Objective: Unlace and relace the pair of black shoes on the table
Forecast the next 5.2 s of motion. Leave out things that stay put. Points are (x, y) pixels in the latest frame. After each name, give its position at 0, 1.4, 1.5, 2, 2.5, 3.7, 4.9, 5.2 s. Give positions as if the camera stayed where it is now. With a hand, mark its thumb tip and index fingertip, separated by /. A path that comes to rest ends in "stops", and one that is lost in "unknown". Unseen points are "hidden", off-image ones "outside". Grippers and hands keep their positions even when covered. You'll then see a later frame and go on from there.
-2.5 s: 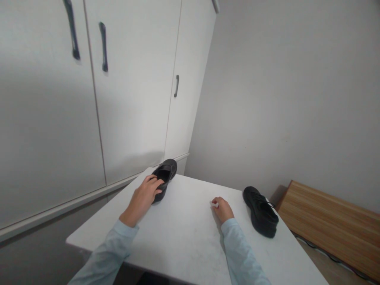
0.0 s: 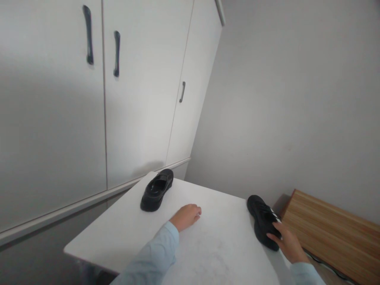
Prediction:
black lace-up shoe: (264, 222) (208, 227) stops
black shoelace: (264, 211) (216, 215) (214, 213) (211, 211) (217, 208) (220, 213) (204, 204) (208, 209)
left hand: (199, 216)/(201, 217) (211, 218)/(214, 208) (211, 218)/(214, 208) (211, 218)/(214, 207) (211, 217)/(214, 208) (211, 215)/(213, 208) (189, 185)/(189, 190) (201, 195)/(199, 195)
right hand: (271, 230)/(270, 226) (209, 242)/(210, 238) (215, 229)/(216, 226) (213, 214)/(215, 215) (229, 201)/(228, 205) (237, 197)/(235, 202) (217, 210)/(216, 206) (216, 219)/(212, 208)

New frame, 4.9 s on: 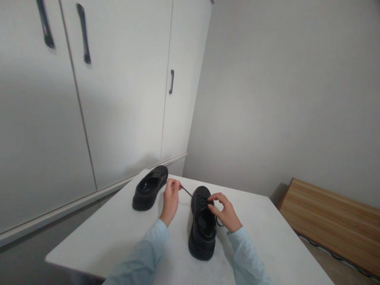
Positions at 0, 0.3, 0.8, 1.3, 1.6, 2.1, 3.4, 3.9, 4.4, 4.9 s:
black shoelace: (196, 199) (200, 205) (204, 206) (206, 205) (204, 205) (204, 204) (209, 205) (211, 209) (208, 205) (209, 207)
left hand: (178, 181)/(179, 186) (192, 191)/(190, 190) (209, 211)/(206, 205) (203, 208)/(205, 206) (202, 207)/(204, 206) (202, 207)/(204, 206) (203, 210)/(206, 207) (196, 199)/(195, 202) (203, 201)/(205, 199) (205, 209)/(208, 200)
right hand: (210, 205)/(209, 201) (209, 214)/(205, 203) (211, 215)/(206, 205) (215, 215)/(207, 206) (209, 210)/(206, 206) (208, 209)/(206, 207) (219, 200)/(218, 198) (240, 195)/(234, 196) (213, 202)/(213, 203) (209, 204)/(211, 206)

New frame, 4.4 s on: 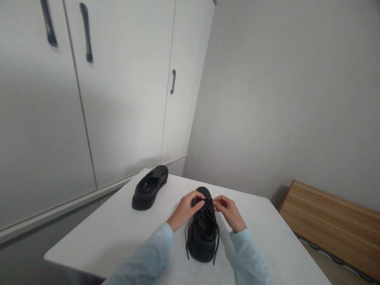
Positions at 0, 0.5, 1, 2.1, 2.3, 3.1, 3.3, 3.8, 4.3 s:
black shoelace: (208, 206) (208, 208) (209, 206) (214, 198) (214, 198) (203, 205) (204, 206) (205, 204) (206, 204)
left hand: (203, 201)/(205, 200) (205, 210)/(208, 200) (204, 210)/(207, 200) (204, 209)/(207, 201) (205, 210)/(207, 201) (202, 202)/(202, 202) stops
right hand: (213, 203)/(213, 204) (209, 204)/(211, 207) (210, 200)/(212, 204) (226, 195)/(230, 191) (230, 194)/(232, 190) (208, 213)/(210, 193) (207, 216)/(206, 197) (208, 212)/(205, 197) (208, 212)/(205, 198)

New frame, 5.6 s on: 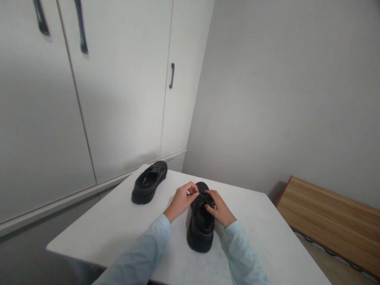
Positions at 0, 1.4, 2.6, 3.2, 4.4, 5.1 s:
left hand: (198, 194)/(198, 193) (195, 191)/(195, 186) (200, 201)/(205, 194) stops
right hand: (206, 205)/(204, 192) (206, 206)/(204, 192) (210, 198)/(211, 199) (210, 194)/(210, 197) (213, 195)/(213, 191) (213, 197)/(212, 198)

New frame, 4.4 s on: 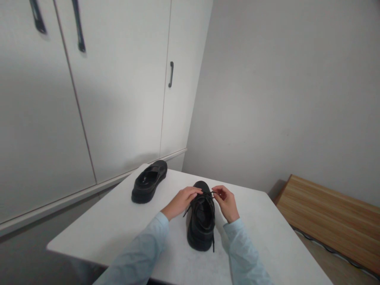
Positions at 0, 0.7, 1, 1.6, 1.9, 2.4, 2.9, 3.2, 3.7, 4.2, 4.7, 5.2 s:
right hand: (213, 193)/(213, 190) (213, 195)/(212, 197) (218, 192)/(218, 192) (223, 188)/(223, 192) (222, 187)/(223, 190) (223, 188)/(221, 189) (223, 188)/(222, 189) (216, 192)/(215, 185) (205, 206)/(206, 191) stops

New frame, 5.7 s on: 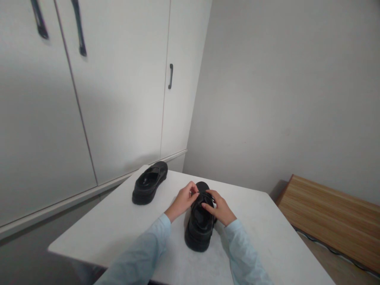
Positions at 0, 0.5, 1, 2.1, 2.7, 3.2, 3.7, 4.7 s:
black shoelace: (202, 194) (200, 194) (197, 192) (194, 189) (201, 195) (206, 197) (207, 195) (210, 195)
left hand: (198, 194)/(197, 193) (194, 195)/(197, 194) (192, 187)/(189, 186) (188, 182)/(189, 184) (183, 179)/(181, 197) (198, 196)/(203, 189) (197, 196)/(203, 191) (196, 196)/(203, 193)
right hand: (204, 205)/(204, 192) (204, 205)/(205, 192) (204, 205)/(204, 192) (204, 204)/(205, 192) (212, 194)/(210, 194) (209, 195)/(210, 197) (210, 192)/(212, 192) (215, 193)/(211, 192)

